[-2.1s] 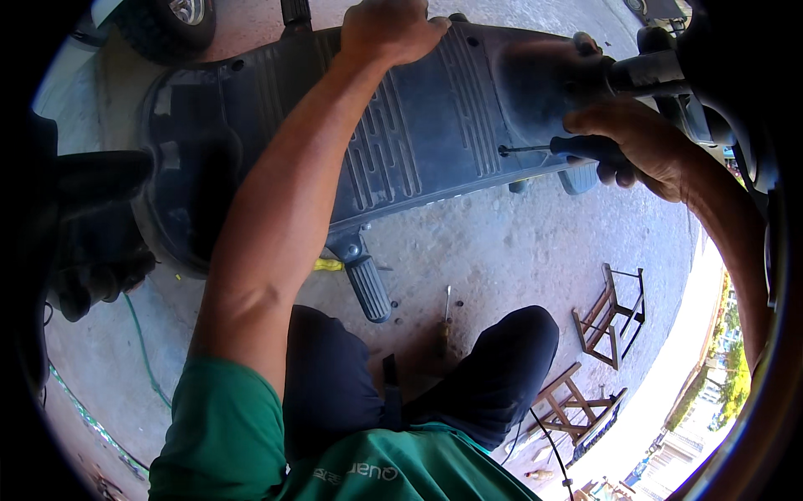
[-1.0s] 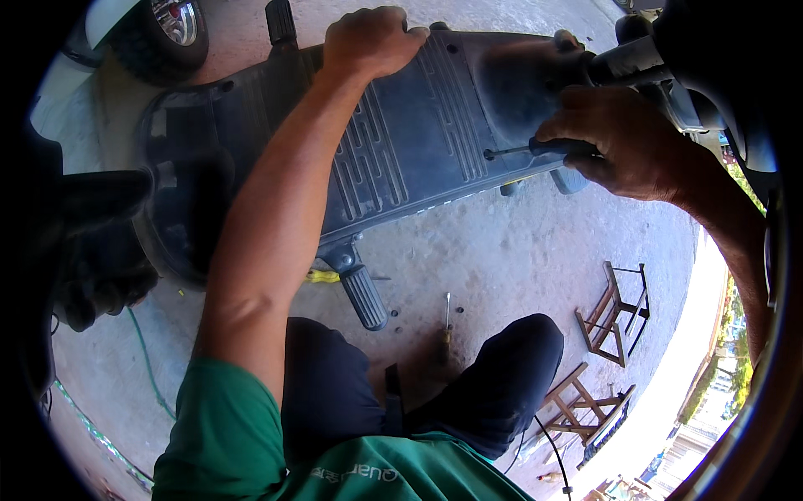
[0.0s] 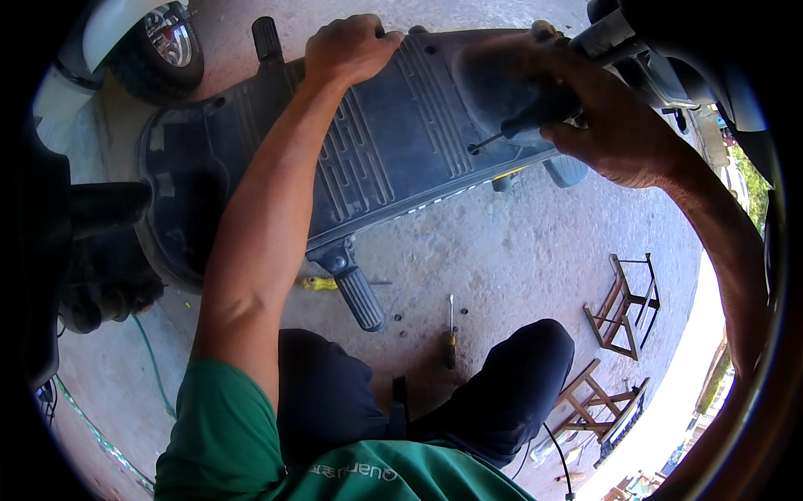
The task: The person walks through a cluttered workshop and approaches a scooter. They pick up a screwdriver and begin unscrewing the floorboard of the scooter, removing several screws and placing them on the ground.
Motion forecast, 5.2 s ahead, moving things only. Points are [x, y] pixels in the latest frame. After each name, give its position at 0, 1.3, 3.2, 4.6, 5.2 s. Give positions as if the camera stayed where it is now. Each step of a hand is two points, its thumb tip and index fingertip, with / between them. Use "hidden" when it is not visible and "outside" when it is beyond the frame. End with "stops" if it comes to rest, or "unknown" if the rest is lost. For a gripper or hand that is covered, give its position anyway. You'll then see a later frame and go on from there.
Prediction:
blue-handled screwdriver: [522, 121] [519, 126] [495, 265] [500, 269] [501, 268]
left hand: [398, 35]/[371, 34] [396, 34]/[369, 33] [373, 32]/[347, 25] [379, 35]/[351, 30] [381, 36]/[351, 31]
right hand: [543, 99]/[526, 67] [544, 117]/[540, 101] [497, 277]/[495, 262] [503, 279]/[502, 264] [503, 279]/[502, 265]

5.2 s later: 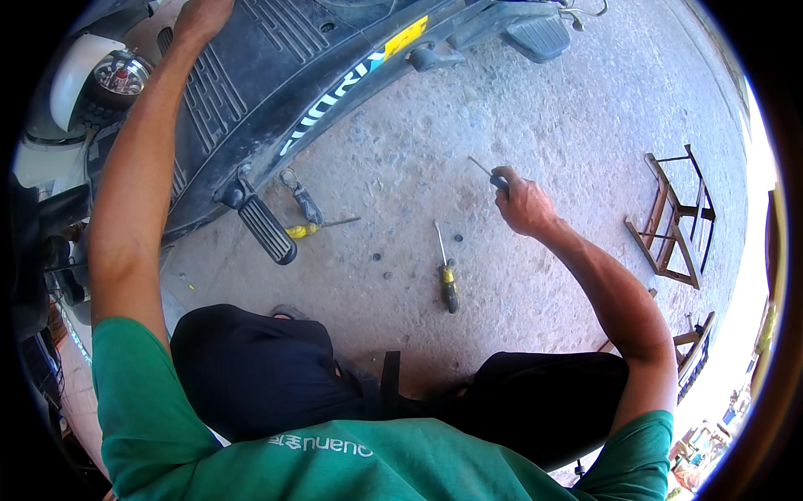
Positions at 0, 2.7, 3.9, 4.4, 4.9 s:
blue-handled screwdriver: [496, 179] [510, 163] [591, 230] stops
left hand: outside/[230, 1] outside outside outside outside
right hand: [500, 192]/[497, 175] [517, 172]/[513, 159] [591, 240]/[595, 224] stops

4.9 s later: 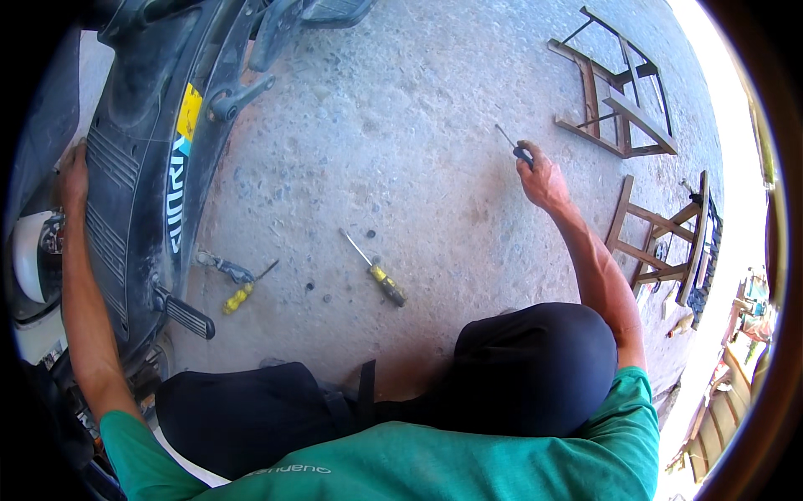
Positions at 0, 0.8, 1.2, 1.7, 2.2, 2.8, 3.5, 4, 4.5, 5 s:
blue-handled screwdriver: [519, 152] [523, 165] [521, 153] [537, 160] [537, 169] [548, 172] [545, 183] [514, 184] [513, 190] [498, 161]
left hand: [79, 143]/[75, 144] [80, 142]/[78, 142] [80, 143]/[76, 142] [80, 142]/[77, 142] [80, 142]/[77, 141] [80, 141]/[78, 140] [80, 142]/[76, 143] [79, 143]/[78, 142] [80, 142]/[78, 141] [93, 132]/[94, 141]
right hand: [522, 161]/[522, 145] [524, 178]/[523, 160] [527, 166]/[526, 148] [539, 171]/[539, 152] [537, 177]/[539, 162] [547, 179]/[550, 164] [546, 190]/[547, 177] [517, 193]/[517, 174] [514, 199]/[516, 180] [509, 176]/[509, 155]

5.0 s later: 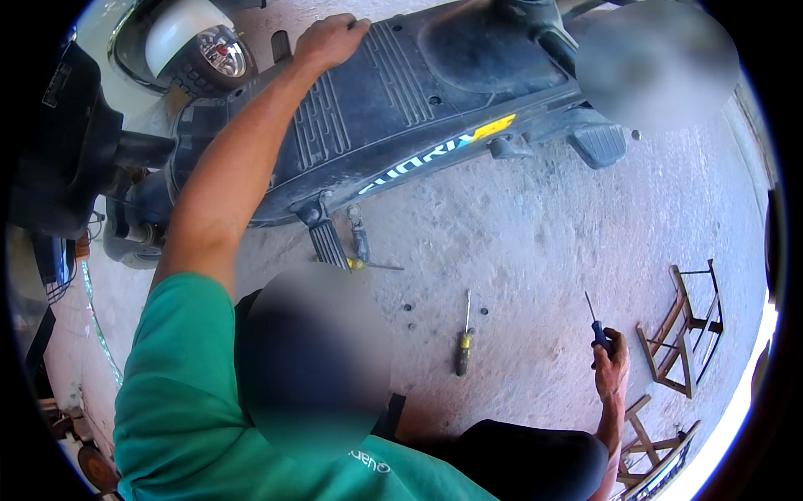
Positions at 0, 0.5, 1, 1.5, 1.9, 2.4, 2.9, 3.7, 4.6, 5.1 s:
blue-handled screwdriver: [598, 331] [521, 98] [495, 87] [494, 85] [473, 63] [450, 60] [455, 56] [458, 57] [463, 53] [453, 55]
left hand: [367, 22]/[352, 27] [378, 25]/[366, 30] stops
right hand: [599, 345]/[606, 331] [546, 95]/[567, 107] [513, 77]/[532, 80] [513, 76]/[531, 76] [483, 41]/[486, 17] [449, 29]/[433, 1] [471, 29]/[444, 16] [467, 18]/outside [479, 27]/outside [466, 27]/[451, 3]

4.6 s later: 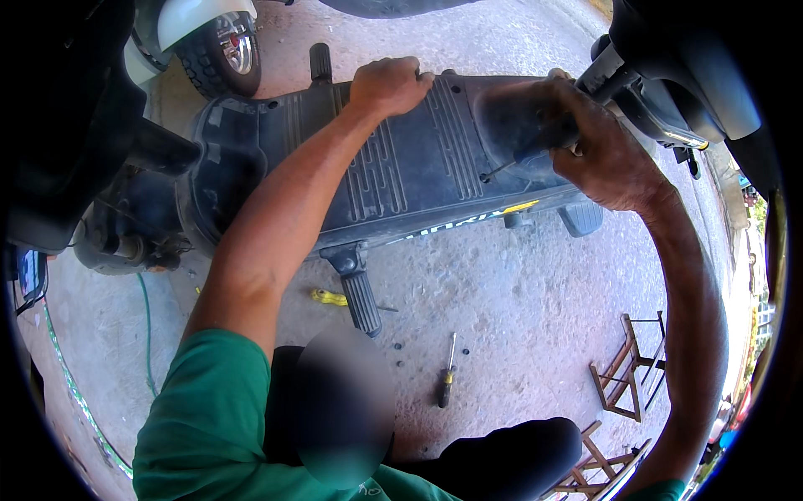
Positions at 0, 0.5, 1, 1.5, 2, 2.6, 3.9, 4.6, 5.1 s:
blue-handled screwdriver: [528, 150] [520, 150] [522, 150] [518, 148] [517, 146] [514, 144] [520, 143] [515, 136] [514, 136]
right hand: [549, 133]/[541, 83] [540, 131]/[534, 102] [550, 131]/[535, 97] [544, 128]/[525, 93] [534, 127]/[527, 104] [528, 128]/[513, 98] [532, 119]/[529, 102] [519, 111]/[514, 85] [525, 110]/[520, 95]

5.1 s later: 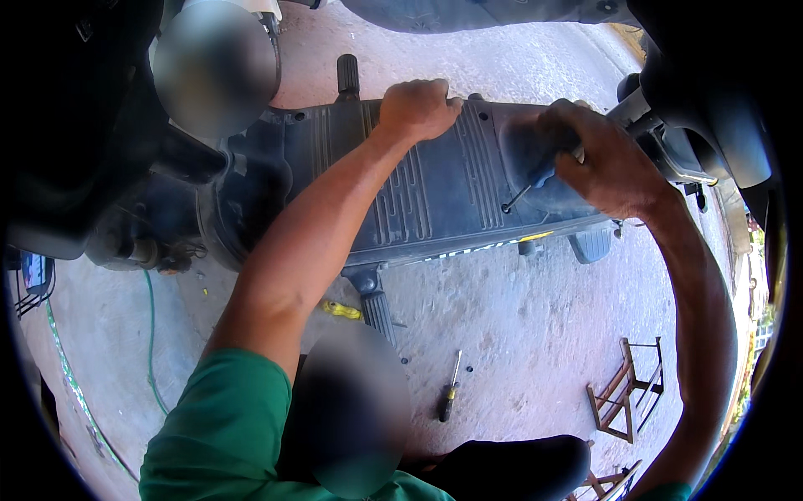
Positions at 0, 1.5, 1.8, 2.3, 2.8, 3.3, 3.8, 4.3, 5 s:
blue-handled screwdriver: [542, 174] [527, 94] [520, 95] [519, 97] [519, 98] [519, 96] [522, 102] [521, 102] [515, 93]
right hand: [555, 150]/[551, 133] [543, 80]/[555, 74] [531, 75]/[546, 73] [536, 91]/[541, 77] [537, 90]/[540, 80] [533, 84]/[541, 75] [542, 93]/[550, 86] [548, 98]/[546, 89] [524, 78]/[532, 75]

